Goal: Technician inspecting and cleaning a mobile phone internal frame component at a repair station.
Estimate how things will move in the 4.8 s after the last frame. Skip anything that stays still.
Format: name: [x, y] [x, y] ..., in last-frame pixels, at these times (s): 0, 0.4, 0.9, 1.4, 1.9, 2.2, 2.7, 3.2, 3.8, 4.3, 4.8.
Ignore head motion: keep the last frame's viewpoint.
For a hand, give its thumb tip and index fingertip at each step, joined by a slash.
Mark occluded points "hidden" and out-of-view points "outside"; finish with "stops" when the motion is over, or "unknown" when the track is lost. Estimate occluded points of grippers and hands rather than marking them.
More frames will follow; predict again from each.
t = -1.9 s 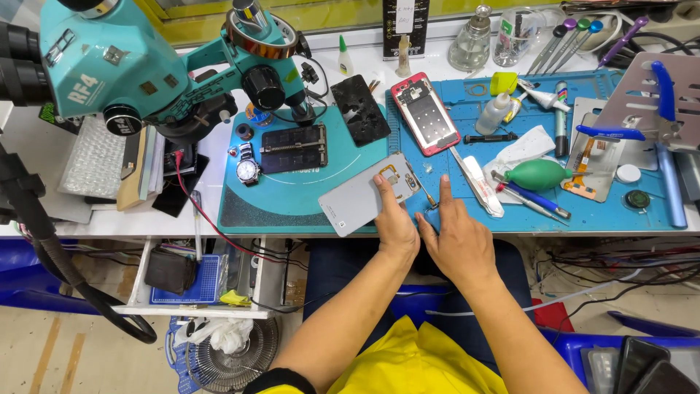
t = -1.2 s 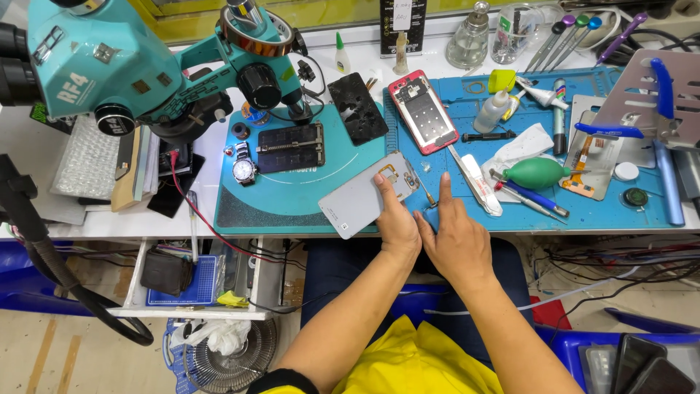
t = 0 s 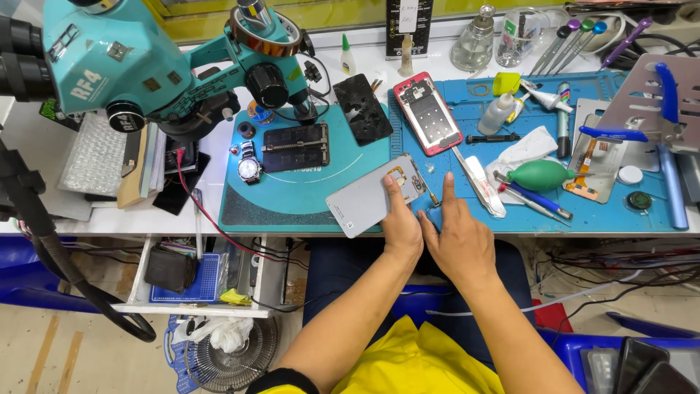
gray phone display panel: [375, 195] [376, 197] [375, 179] [368, 177] [369, 175] [369, 175] [370, 175] [372, 174] [369, 180] [371, 181] [392, 187]
blue dispenser with brass needle nozzle: [436, 210] [435, 212] [460, 211] [457, 214] [457, 214] [457, 214] [456, 214] [456, 214] [458, 214] [458, 215] [484, 194]
left hand: [388, 177]/[392, 171] [389, 180]/[394, 173] [394, 167]/[411, 172] [392, 167]/[408, 175] [394, 167]/[409, 179] [395, 167]/[409, 179] [396, 169]/[408, 180] [400, 171]/[407, 179] [397, 172]/[410, 183] [407, 173]/[414, 182] [433, 185]/[429, 194]
right hand: [418, 216]/[448, 173] [419, 215]/[451, 175] [444, 219]/[463, 171] [444, 221]/[455, 174] [444, 223]/[454, 176] [444, 224]/[453, 177] [443, 222]/[454, 175] [443, 222]/[454, 175] [444, 223]/[455, 175] [444, 223]/[456, 176] [456, 193]/[490, 156]

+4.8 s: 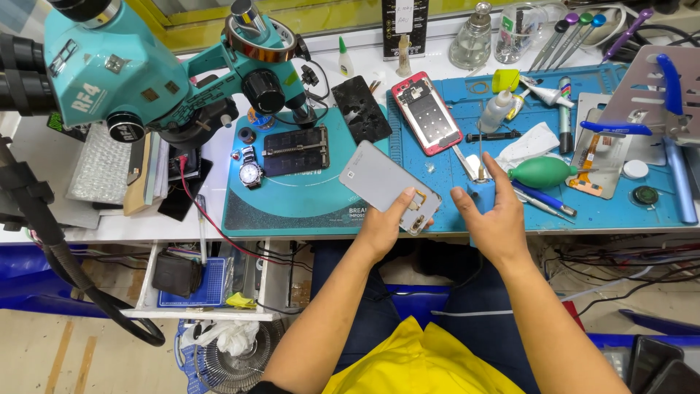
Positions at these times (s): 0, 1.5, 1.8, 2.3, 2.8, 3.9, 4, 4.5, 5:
gray phone display panel: [388, 187] [416, 230] [413, 200] [416, 205] [419, 205] [421, 204] [421, 204] [423, 204] [403, 200]
blue dispenser with brass needle nozzle: [481, 192] [469, 184] [465, 205] [453, 212] [451, 210] [449, 209] [449, 208] [451, 209] [455, 208]
left hand: [429, 184]/[427, 192] [445, 196]/[437, 188] [412, 165]/[408, 170] [417, 167]/[413, 177] [416, 170]/[413, 182] [416, 170]/[413, 181] [417, 170]/[413, 180] [419, 168]/[416, 179] [411, 166]/[405, 173]
right hand: [453, 191]/[487, 153] [450, 198]/[456, 153] [448, 210]/[467, 171] [438, 218]/[454, 175] [437, 217]/[457, 172] [434, 214]/[456, 168] [434, 213]/[457, 168] [436, 213]/[457, 167] [440, 216]/[458, 169]

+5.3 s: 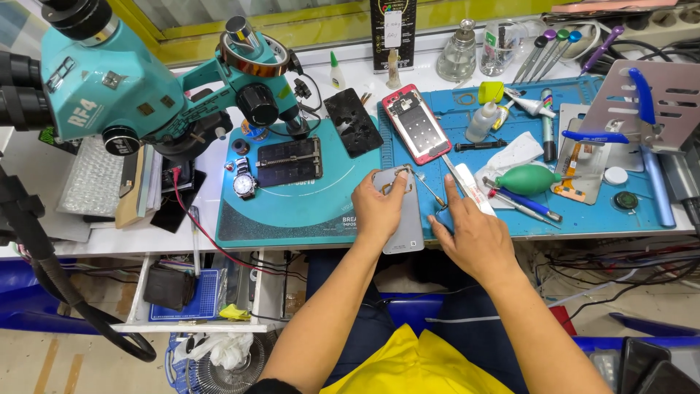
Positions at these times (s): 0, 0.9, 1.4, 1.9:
gray phone display panel: [398, 209] [377, 213] stops
left hand: [407, 177]/[399, 184] [404, 189]/[397, 189] [402, 194]/[395, 192] [398, 184]/[390, 188]

